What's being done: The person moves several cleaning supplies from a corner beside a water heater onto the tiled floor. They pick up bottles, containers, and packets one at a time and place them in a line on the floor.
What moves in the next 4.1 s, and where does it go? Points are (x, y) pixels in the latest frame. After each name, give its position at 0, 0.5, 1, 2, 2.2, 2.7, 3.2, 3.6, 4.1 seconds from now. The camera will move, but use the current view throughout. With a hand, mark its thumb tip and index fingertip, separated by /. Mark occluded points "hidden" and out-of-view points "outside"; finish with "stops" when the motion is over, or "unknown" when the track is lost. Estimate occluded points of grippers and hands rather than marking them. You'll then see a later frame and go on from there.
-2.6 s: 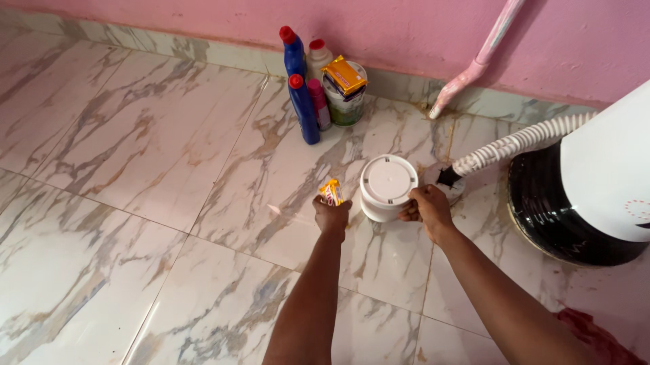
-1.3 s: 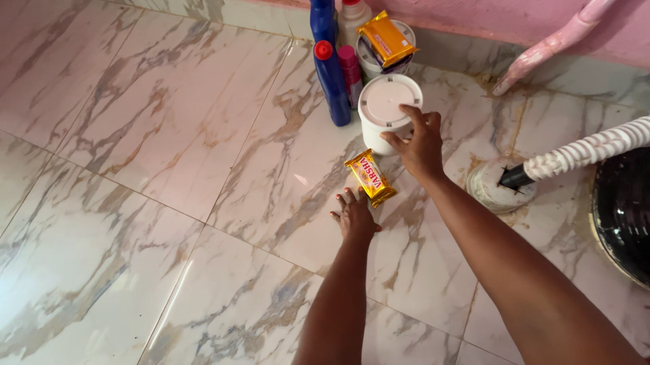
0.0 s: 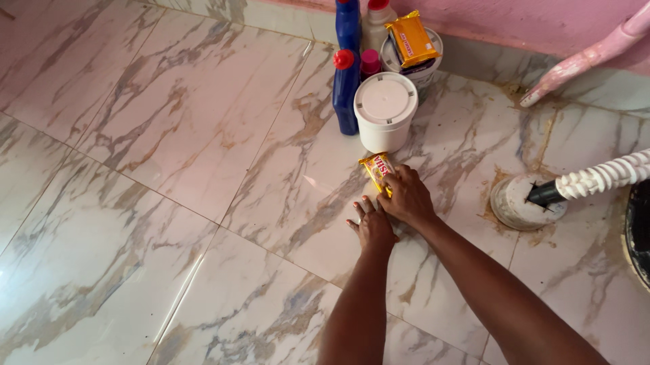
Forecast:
yellow Varsha soap packet: (381, 172) (385, 168) (383, 93) stops
left hand: (396, 239)/(378, 195) (389, 224)/(378, 193) (394, 238)/(376, 195) (403, 243)/(389, 207) (441, 240)/(421, 195) (613, 265)/(592, 194) outside outside outside
right hand: (382, 195)/(386, 182) (388, 187)/(396, 172) (385, 115)/(389, 96) (540, 185)/(565, 147) (614, 212)/outside outside outside outside outside

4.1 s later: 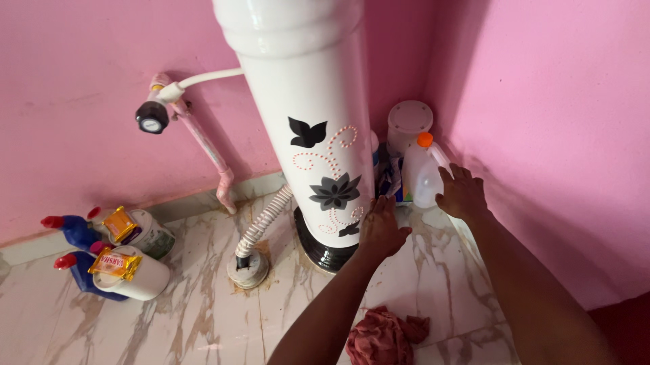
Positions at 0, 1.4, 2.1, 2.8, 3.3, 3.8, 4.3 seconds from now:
white jerrycan with orange cap: (426, 173) (379, 277) (363, 289) (297, 291) stops
left hand: (411, 230)/(391, 196) (372, 244)/(354, 220) (343, 282)/(345, 273) (312, 268)/(312, 258) (391, 248)/(389, 235) (390, 218)/(390, 195) (379, 222)/(379, 197)
right hand: (440, 199)/(444, 168) (351, 221)/(351, 227) (352, 231)/(356, 227) (349, 243)/(350, 239) (406, 225)/(405, 222) (404, 218)/(401, 190) (404, 217)/(398, 191)

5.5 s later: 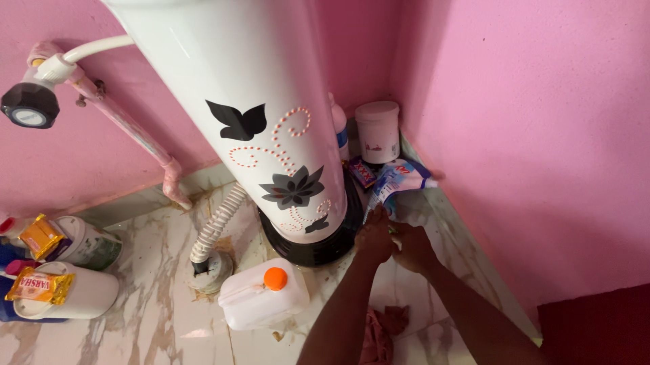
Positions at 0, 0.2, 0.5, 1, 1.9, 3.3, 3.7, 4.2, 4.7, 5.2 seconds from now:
white jerrycan with orange cap: (264, 295) (264, 295) (264, 295) (264, 295) (262, 296) (267, 324) outside outside (76, 362) outside
blue and white Rin detergent pouch: (397, 182) (396, 187) (394, 193) (379, 208) (346, 277) (324, 314) outside outside outside outside
left hand: (395, 245)/(384, 210) (386, 243)/(383, 210) (380, 259)/(382, 229) (364, 262)/(359, 241) (291, 292)/(264, 259) (267, 344)/(244, 325) (221, 358)/(193, 348) (108, 362)/(73, 360) (72, 362)/outside outside
right hand: (392, 248)/(389, 239) (399, 214)/(401, 206) (405, 192)/(407, 191) (386, 206)/(397, 210) (351, 254)/(361, 232) (331, 276)/(340, 259) (261, 311)/(266, 286) (145, 356)/(150, 333) (84, 357)/(80, 339) (37, 347)/(41, 335)

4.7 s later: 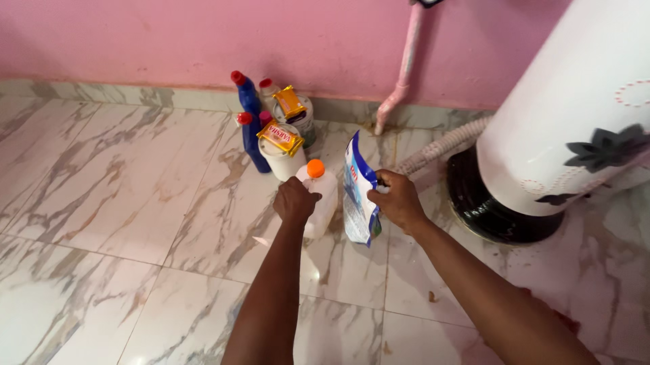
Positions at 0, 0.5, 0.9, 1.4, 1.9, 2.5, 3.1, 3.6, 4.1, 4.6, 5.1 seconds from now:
white jerrycan with orange cap: (316, 199) (271, 190) (253, 192) stops
blue and white Rin detergent pouch: (360, 193) (323, 187) (293, 188) (304, 177) (314, 184) (314, 178) (305, 175) stops
left hand: (320, 197)/(299, 188) (276, 184)/(255, 174) (251, 182)/(230, 164) (328, 214)/(327, 209) (341, 216)/(341, 204) (321, 222)/(321, 205) (312, 209)/(311, 199) (330, 217)/(331, 206) (394, 208)/(402, 200) (478, 230)/(481, 226) (526, 289)/(541, 272)
right hand: (370, 194)/(367, 181) (327, 171)/(328, 165) (304, 180)/(309, 162) (348, 200)/(347, 185) (359, 211)/(350, 189) (353, 217)/(340, 197) (352, 215)/(340, 194) (383, 214)/(372, 192) (449, 218)/(439, 205) (517, 244)/(511, 241) (589, 269)/(580, 259)

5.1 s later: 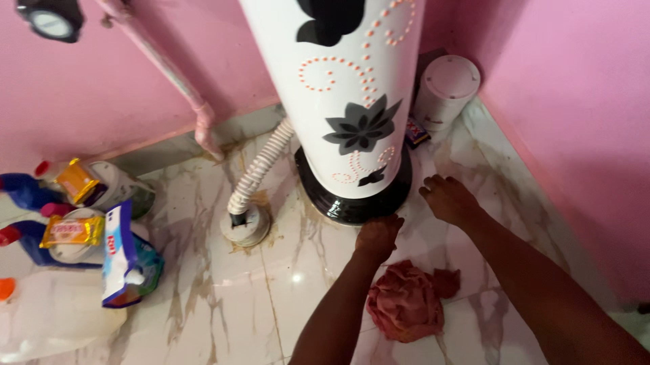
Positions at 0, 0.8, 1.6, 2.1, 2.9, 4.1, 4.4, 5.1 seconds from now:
purple XXX soap packet: (415, 132) (415, 132) (411, 121) (416, 131) (418, 131) (429, 160) (428, 187) (389, 242)
left hand: (394, 246)/(399, 224) (405, 219)/(401, 212) (402, 226)/(402, 214) (403, 223)/(402, 214) (404, 221)/(402, 214) (404, 240)/(408, 233) (376, 265)/(377, 243) (330, 261)/(335, 249)
right hand: (434, 201)/(425, 194) (425, 162)/(421, 149) (423, 161)/(417, 145) (432, 185)/(419, 169) (429, 173)/(418, 148) (434, 191)/(431, 189) (435, 214)/(427, 214) (408, 228)/(386, 218)

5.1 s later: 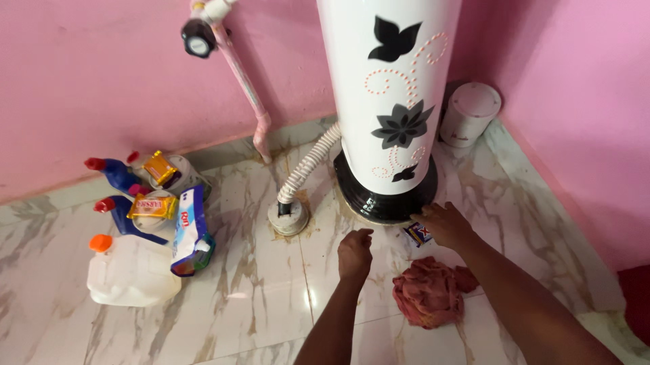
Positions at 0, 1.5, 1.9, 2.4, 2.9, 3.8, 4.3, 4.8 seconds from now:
purple XXX soap packet: (417, 233) (442, 188) (452, 174) (455, 174) (454, 175) (443, 184) (414, 212) (408, 211)
white plastic tub with dark lettering: (468, 116) (468, 116) (468, 116) (468, 116) (478, 111) (480, 144) (465, 200) (461, 216)
round white tub lid: (475, 100) (475, 100) (486, 101) (493, 111) (513, 121) (516, 155) (509, 212) (494, 183)
left hand: (365, 241)/(370, 232) (450, 208)/(430, 185) (465, 193)/(440, 174) (466, 193)/(441, 176) (465, 193)/(439, 175) (454, 204)/(430, 182) (427, 232)/(405, 220) (429, 229)/(406, 222)
right hand: (435, 225)/(415, 215) (484, 167)/(479, 143) (483, 136)/(479, 127) (476, 134)/(471, 131) (486, 134)/(479, 115) (481, 156)/(482, 153) (469, 214)/(469, 211) (470, 202)/(459, 180)

